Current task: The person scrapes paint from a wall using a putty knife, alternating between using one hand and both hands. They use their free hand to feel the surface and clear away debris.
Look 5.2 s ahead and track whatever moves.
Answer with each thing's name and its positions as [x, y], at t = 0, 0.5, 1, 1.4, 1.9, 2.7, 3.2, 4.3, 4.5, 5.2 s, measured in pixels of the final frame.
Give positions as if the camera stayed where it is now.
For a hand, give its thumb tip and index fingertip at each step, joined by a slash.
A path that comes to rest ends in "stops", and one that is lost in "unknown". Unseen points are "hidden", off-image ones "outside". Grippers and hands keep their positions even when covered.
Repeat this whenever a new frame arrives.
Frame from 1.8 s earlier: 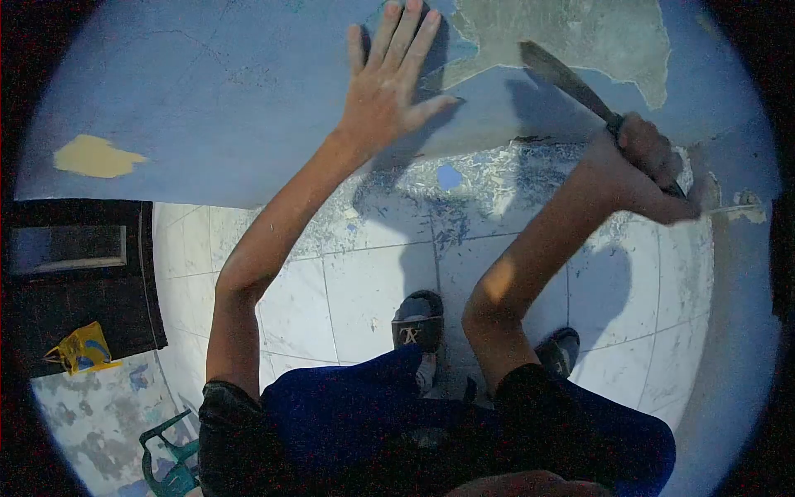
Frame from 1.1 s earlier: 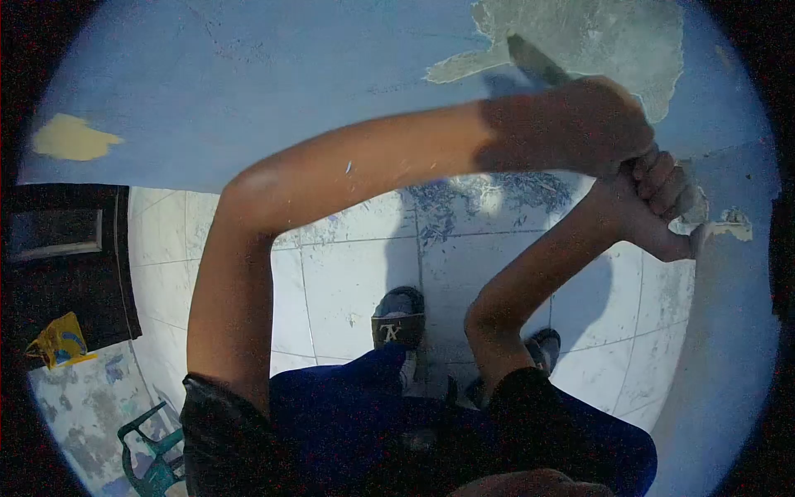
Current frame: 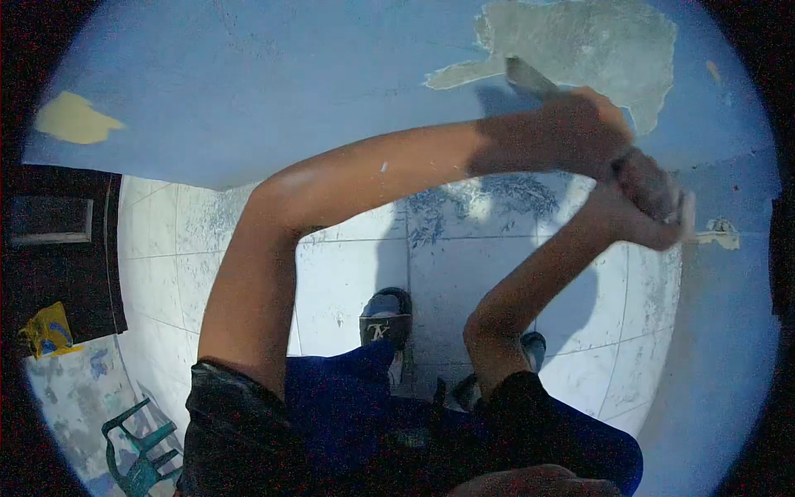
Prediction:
putty knife with dark handle: [547, 88] [527, 85] [577, 48] [481, 219] [512, 111] [533, 79] [539, 89] stops
left hand: [606, 172]/[603, 147] [589, 158]/[581, 134] [633, 155]/[625, 110] [546, 241]/[552, 210] [587, 183]/[576, 166] [593, 142]/[587, 125] [580, 154]/[573, 142] [597, 170]/[584, 144] [597, 169]/[586, 144] [584, 174]/[581, 156]
right hand: [675, 189]/[664, 178] [680, 193]/[650, 200] [536, 82]/[540, 96] [392, 245]/[451, 231] [697, 234]/[648, 205] [696, 201]/[656, 191] [683, 200]/[644, 193] [682, 220]/[645, 215] [674, 228]/[653, 209] [669, 203]/[634, 211]

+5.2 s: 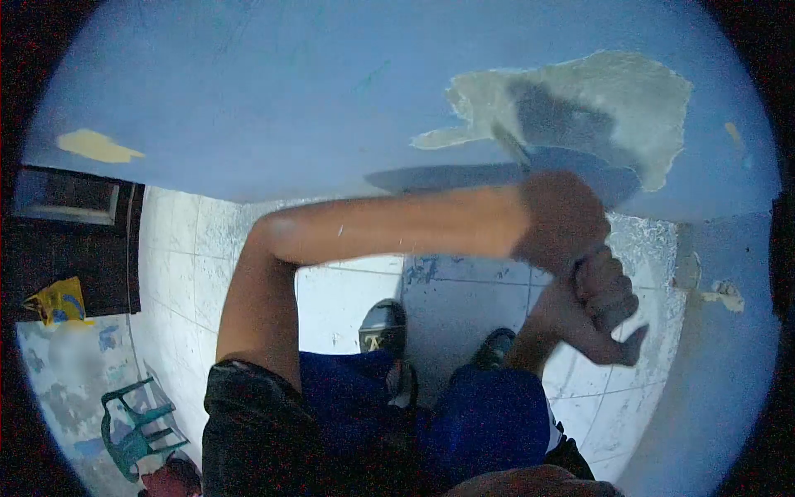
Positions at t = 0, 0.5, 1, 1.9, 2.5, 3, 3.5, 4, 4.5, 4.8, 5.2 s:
putty knife with dark handle: [522, 159] [498, 151] [507, 150] [532, 158] [488, 169] [473, 220] [554, 170] [531, 169] [545, 169] [551, 171] [526, 162]
left hand: [555, 256]/[557, 235] [554, 252]/[557, 229] [555, 253]/[560, 228] [557, 255]/[563, 231] [516, 255]/[522, 231] [449, 245]/[452, 235] [394, 145]/[396, 143] [385, 154]/[377, 156] [404, 172]/[395, 178] [396, 170]/[380, 180] [420, 175]/[422, 177]
right hand: [640, 298]/[600, 300] [639, 289]/[600, 292] [641, 295]/[604, 294] [639, 305]/[606, 304] [575, 270]/[588, 253] [480, 248]/[500, 236] [575, 220]/[575, 207] [562, 213]/[569, 213] [559, 216]/[568, 227] [566, 212]/[569, 213] [551, 196]/[559, 214]

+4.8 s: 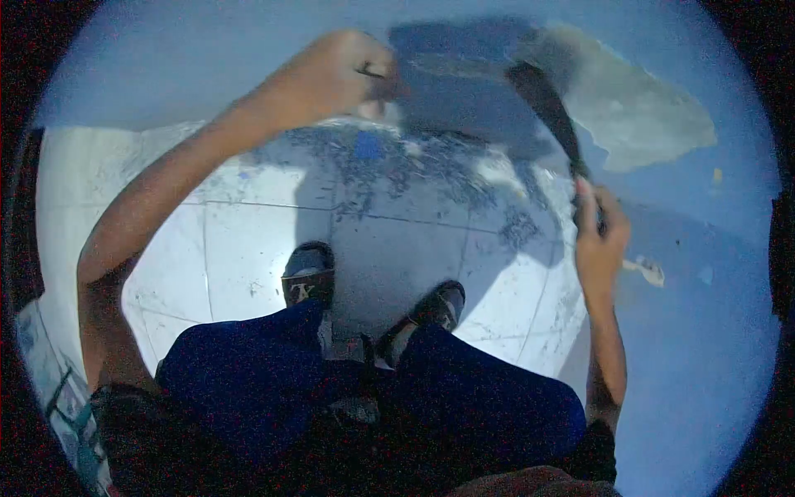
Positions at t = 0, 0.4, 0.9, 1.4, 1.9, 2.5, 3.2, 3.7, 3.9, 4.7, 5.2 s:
putty knife with dark handle: [568, 139] [545, 122] [511, 181] [570, 152] [550, 135] [524, 115] [536, 138] [547, 154] [517, 139] [502, 112] [476, 132]
left hand: [391, 88]/[364, 97] [439, 103]/[426, 105] [479, 123]/[463, 133] [464, 94]/[445, 107] [463, 73]/[439, 112] [443, 89]/[428, 128] [440, 93]/[426, 112] [436, 108]/[426, 119] [435, 102]/[431, 105] [421, 64]/outside [427, 64]/outside
right hand: [577, 184]/[572, 183] [568, 165]/[562, 181] [522, 217]/[523, 221] [574, 188]/[567, 185] [558, 184]/[564, 182] [533, 168]/[540, 155] [527, 174]/[527, 176] [534, 179]/[529, 181] [502, 171]/[493, 176] [483, 151]/[464, 166] [454, 156]/[440, 160]

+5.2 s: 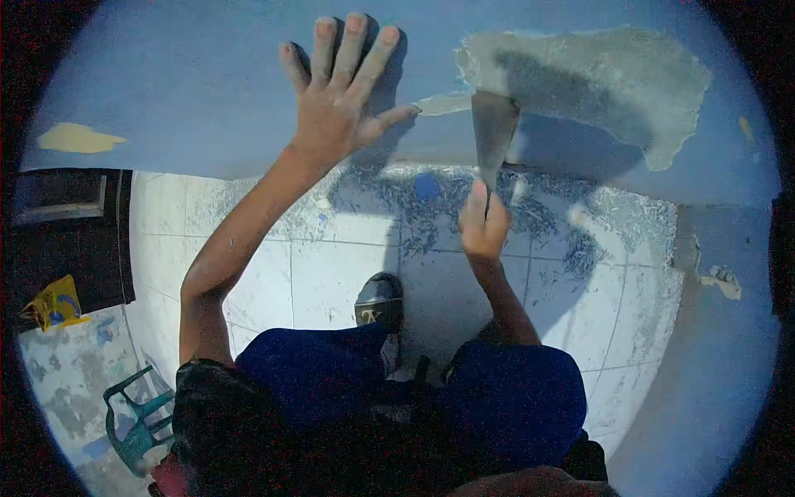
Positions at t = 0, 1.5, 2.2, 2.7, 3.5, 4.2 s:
right hand: [472, 185]/[464, 190] [463, 191]/[457, 204] [467, 191]/[459, 210] [465, 194]/[457, 209] [466, 188]/[458, 211] [465, 184]/[458, 193]

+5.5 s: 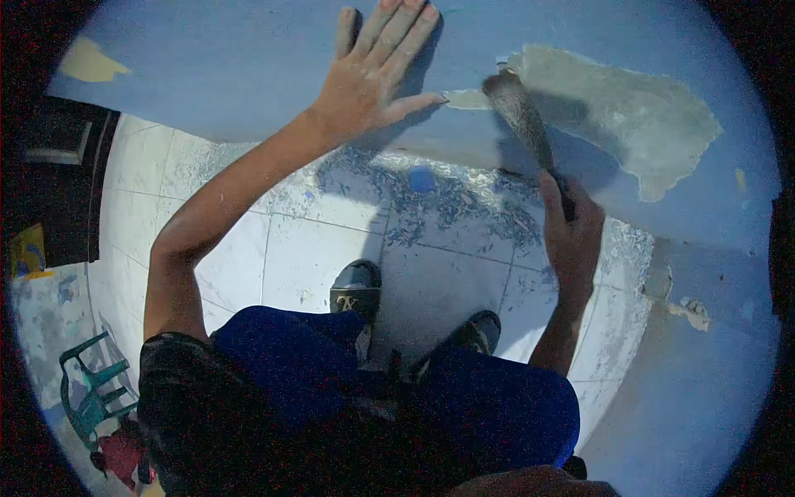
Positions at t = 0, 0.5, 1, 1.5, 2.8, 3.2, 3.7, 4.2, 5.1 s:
putty knife with dark handle: [535, 140] [519, 117] [542, 133] [551, 153] [517, 132] [522, 135] [520, 139] [525, 155] [526, 142]
left hand: [434, 98]/[418, 14] [429, 109]/[420, 20] [424, 105]/[406, 18] [419, 105]/[392, 19] unknown
right hand: [550, 181]/[553, 190] [546, 160]/[557, 166] [548, 173]/[540, 183] [543, 183]/[533, 200] [503, 165]/[500, 161] [515, 172]/[519, 166] [514, 175]/[518, 166] [511, 184]/[511, 180] [512, 179]/[510, 172]

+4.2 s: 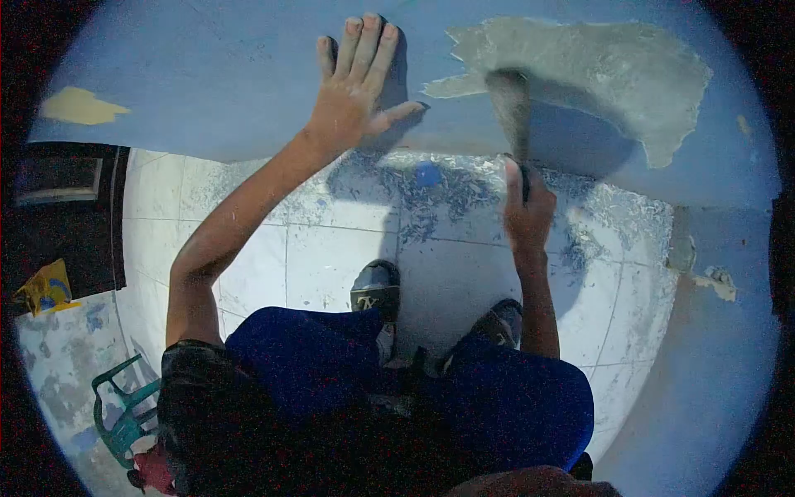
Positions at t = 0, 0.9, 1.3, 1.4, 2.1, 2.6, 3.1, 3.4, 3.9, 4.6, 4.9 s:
putty knife with dark handle: [517, 134] [514, 120] [523, 131] [489, 108] [512, 129] [521, 125] [504, 115] [461, 103] [496, 113] [485, 107] [487, 108]
right hand: [507, 165]/[507, 162] [505, 160]/[504, 153] [504, 161]/[508, 158] [494, 151]/[501, 142] [513, 165]/[518, 163] [516, 157]/[520, 151] [512, 156]/[517, 151] [481, 148]/[483, 136] [491, 150]/[498, 148] [481, 148]/[489, 151] [482, 153]/[479, 167]

